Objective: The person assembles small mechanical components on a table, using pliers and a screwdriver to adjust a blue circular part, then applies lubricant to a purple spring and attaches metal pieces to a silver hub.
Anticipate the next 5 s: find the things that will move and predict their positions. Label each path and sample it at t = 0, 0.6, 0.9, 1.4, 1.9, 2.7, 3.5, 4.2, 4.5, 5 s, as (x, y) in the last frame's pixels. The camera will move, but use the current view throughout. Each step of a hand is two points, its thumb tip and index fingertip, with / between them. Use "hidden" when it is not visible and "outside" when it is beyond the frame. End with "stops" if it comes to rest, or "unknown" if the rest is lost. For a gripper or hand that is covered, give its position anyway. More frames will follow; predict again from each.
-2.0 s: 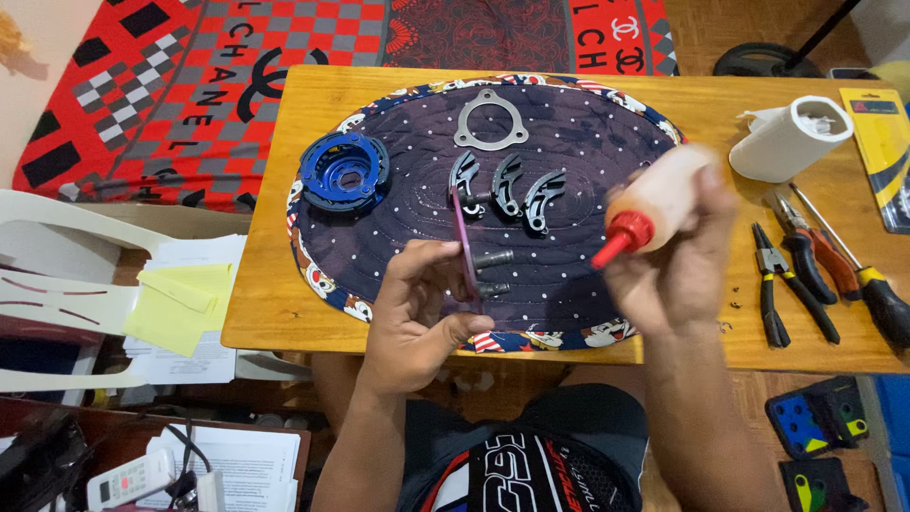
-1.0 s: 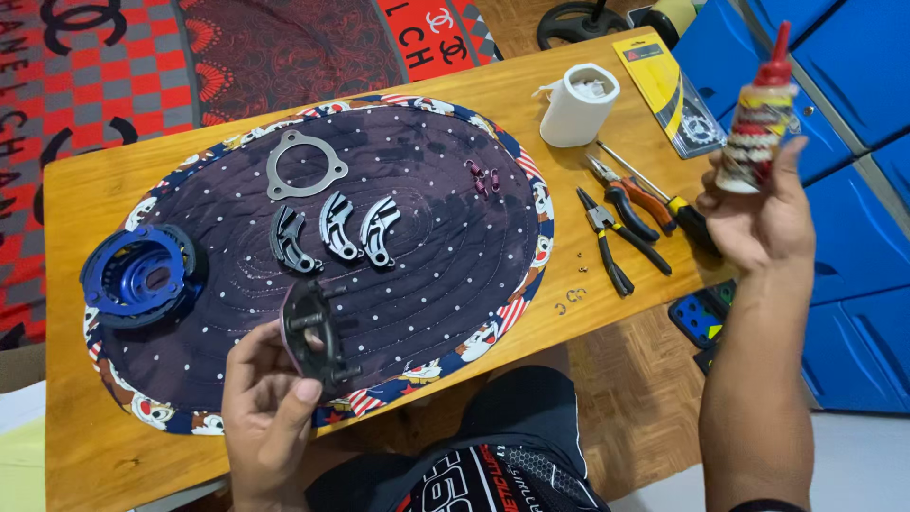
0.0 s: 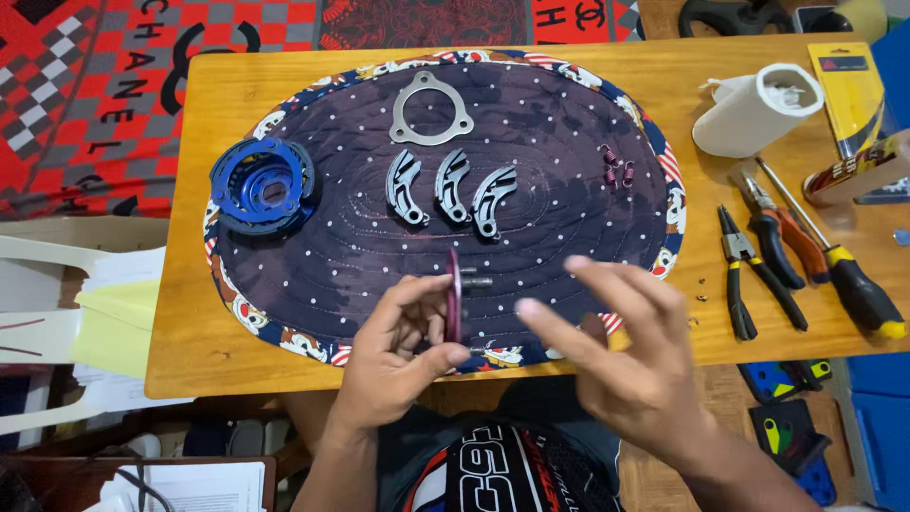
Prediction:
left hand: (465, 356)/(448, 283) (473, 369)/(465, 292) (472, 369)/(460, 283) (463, 367)/(439, 276) (458, 385)/(448, 297) (460, 376)/(435, 275) (457, 370)/(431, 276) (458, 374)/(430, 272) (461, 382)/(437, 284) (463, 391)/(448, 295)
right hand: (597, 324)/(534, 307) (551, 320)/(492, 296) (554, 334)/(490, 286) (567, 329)/(513, 302) (537, 334)/(485, 328) (560, 327)/(485, 309) (545, 322)/(483, 293) (567, 324)/(504, 306) (535, 324)/(489, 317) (536, 340)/(495, 342)

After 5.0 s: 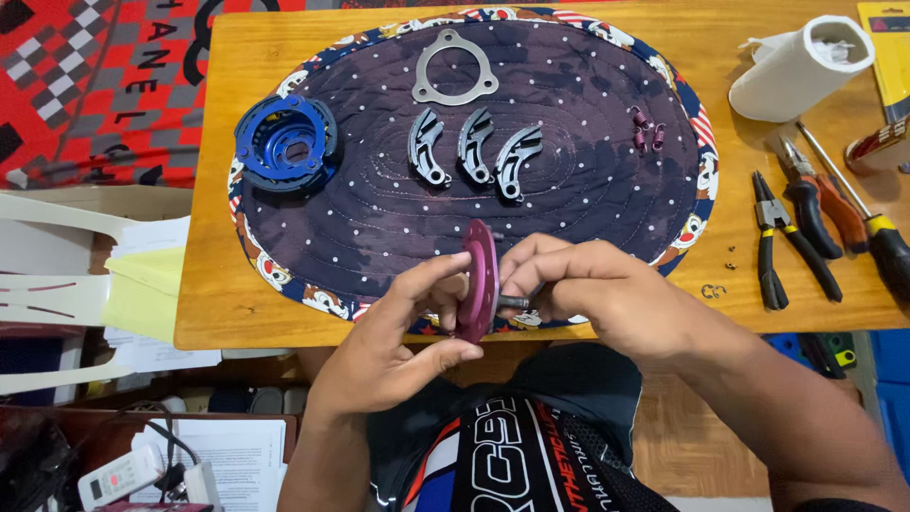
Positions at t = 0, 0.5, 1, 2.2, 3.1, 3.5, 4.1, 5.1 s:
purple and silver hub plate with three pins: (479, 280) (474, 284) (471, 290) (457, 300) (453, 303) (445, 303) (453, 300) (445, 268)
left hand: (475, 358)/(461, 261) (472, 359)/(458, 261) (464, 363)/(449, 262) (442, 372)/(456, 287) (430, 367)/(446, 279) (415, 356)/(430, 266) (435, 370)/(445, 281) (450, 328)/(440, 236)
right hand: (551, 308)/(508, 309) (592, 292)/(534, 277) (603, 288)/(539, 271) (551, 289)/(503, 263) (550, 291)/(489, 269) (556, 286)/(484, 280) (546, 304)/(495, 281) (530, 336)/(469, 317)

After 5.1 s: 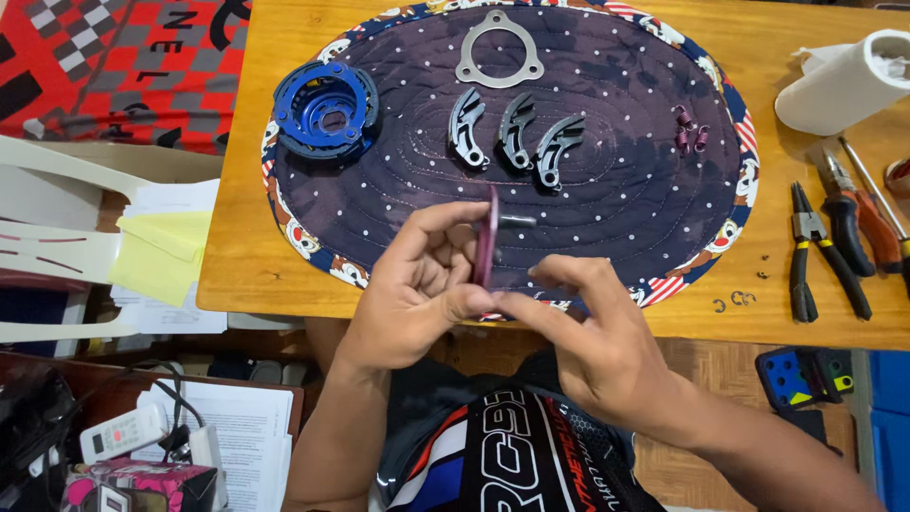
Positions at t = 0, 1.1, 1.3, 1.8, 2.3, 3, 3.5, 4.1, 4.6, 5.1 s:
purple and silver hub plate with three pins: (488, 245) (475, 226) (488, 230) (510, 251) (491, 234) (482, 231) (489, 236) (484, 232) (469, 234) (472, 239)
left hand: (489, 305)/(482, 211) (491, 256)/(454, 179) (497, 284)/(450, 200) (506, 310)/(468, 214) (517, 290)/(459, 201) (478, 248)/(442, 177) (498, 298)/(421, 195) (515, 298)/(416, 205) (487, 273)/(404, 185) (492, 271)/(425, 184)
right hand: (563, 323)/(505, 297) (575, 330)/(534, 284) (559, 341)/(526, 280) (565, 371)/(541, 320) (583, 312)/(533, 273) (590, 299)/(547, 270) (578, 350)/(561, 263) (593, 296)/(537, 276) (589, 289)/(532, 273) (626, 251)/(583, 227)

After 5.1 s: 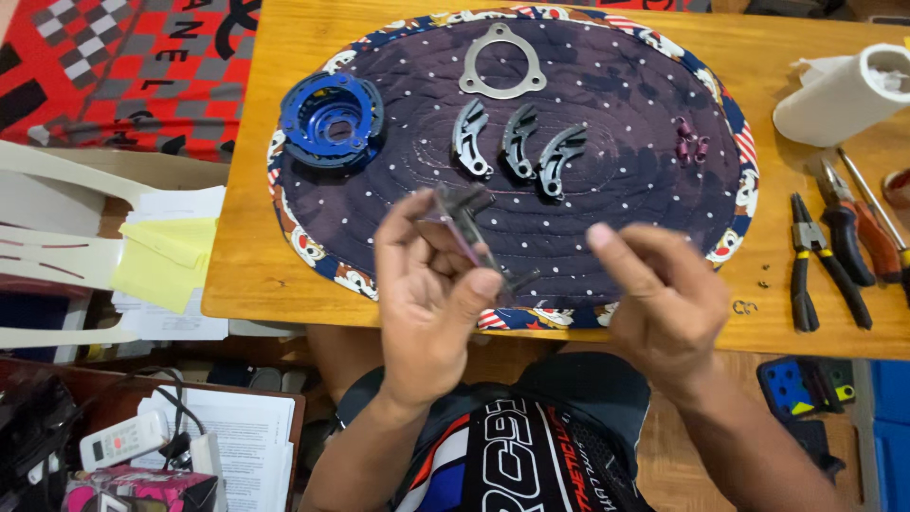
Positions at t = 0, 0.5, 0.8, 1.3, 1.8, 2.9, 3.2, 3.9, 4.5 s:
purple and silver hub plate with three pins: (472, 242) (484, 237) (496, 239) (502, 242) (495, 246) (499, 273) (495, 266) (470, 243) (495, 257)
left hand: (491, 273)/(426, 189) (521, 298)/(444, 207) (521, 312)/(456, 228) (505, 313)/(465, 251) (505, 306)/(435, 202) (492, 351)/(437, 226) (486, 324)/(415, 199) (427, 256)/(423, 180) (457, 246)/(454, 204)
right hand: (622, 254)/(580, 230) (577, 232)/(499, 204) (599, 241)/(560, 234) (588, 292)/(585, 301) (611, 240)/(527, 229) (597, 247)/(562, 234) (603, 228)/(531, 204) (598, 248)/(526, 225) (810, 160)/(903, 99)

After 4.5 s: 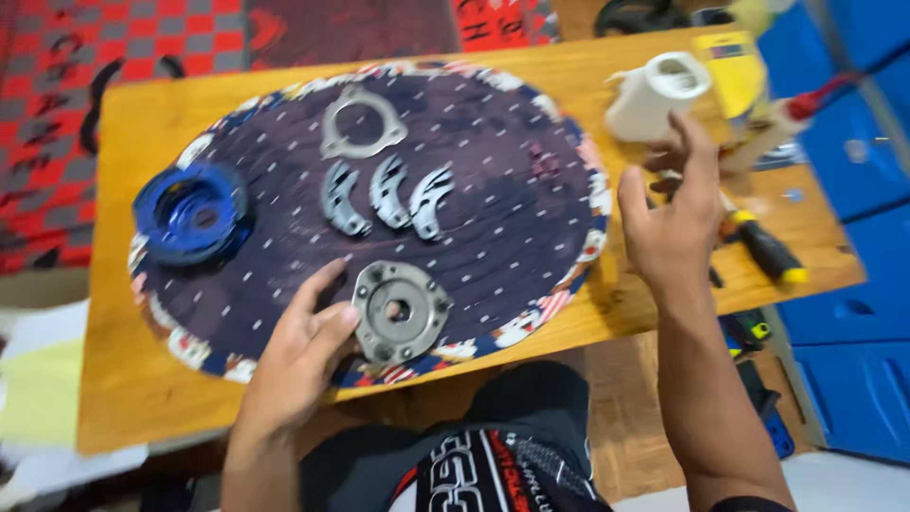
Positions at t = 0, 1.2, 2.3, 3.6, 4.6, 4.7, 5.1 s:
purple and silver hub plate with three pins: (398, 310) (412, 296) stops
white tissue roll: (655, 98) (656, 121) (657, 116) (657, 104) stops
torn piece of white tissue: hidden hidden (598, 107) (517, 164) (459, 243) (460, 255) (480, 332)
left hand: (352, 312)/(347, 269) (614, 110)/(616, 89) (600, 111)/(592, 85) (511, 162)/(502, 132) (464, 269)/(458, 213) (439, 275)/(451, 218) (467, 347)/(456, 331)
right hand: (628, 174)/(672, 117) (652, 126)/(704, 55) (634, 123)/(712, 40) (547, 181)/(548, 154) (494, 227)/(455, 241) (498, 230)/(458, 251) (516, 317)/(512, 338)

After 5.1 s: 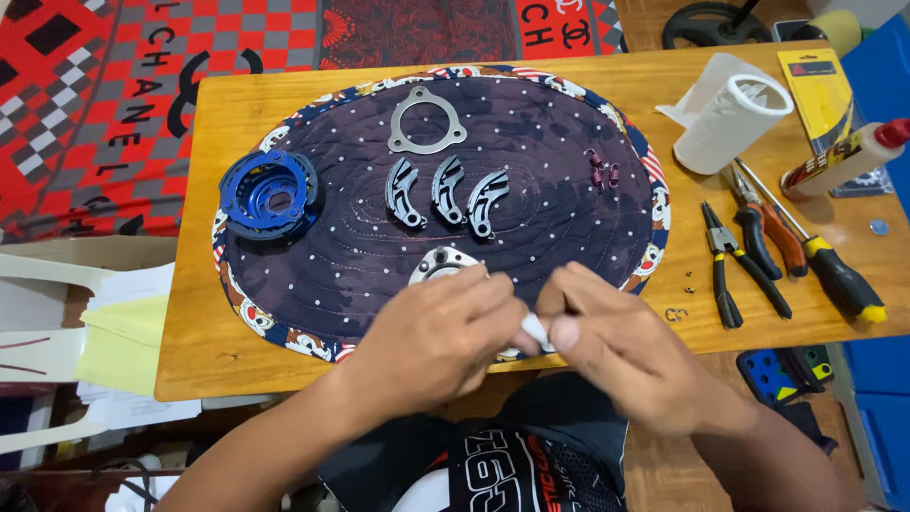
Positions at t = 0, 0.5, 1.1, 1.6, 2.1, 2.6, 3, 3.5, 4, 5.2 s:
torn piece of white tissue: (530, 334) (475, 303) (516, 278) (525, 271) (520, 288) (530, 271) (551, 263) (562, 267) (592, 251) hidden
left hand: (516, 347)/(506, 331) (457, 285)/(472, 257) (413, 281)/(483, 278) (365, 296)/(464, 298) (319, 284)/(380, 269) (383, 276)/(383, 253) (382, 287)/(382, 264) (381, 287)/(384, 265) (386, 285)/(387, 266) (378, 285)/(363, 260)
right hand: (569, 323)/(559, 344) (559, 317)/(502, 272) (529, 265)/(532, 274) (532, 271)/(525, 271) (538, 286)/(534, 285) (545, 275)/(538, 282) (558, 268)/(550, 263) (570, 257)/(569, 270) (599, 254)/(588, 255) (779, 109)/(779, 107)

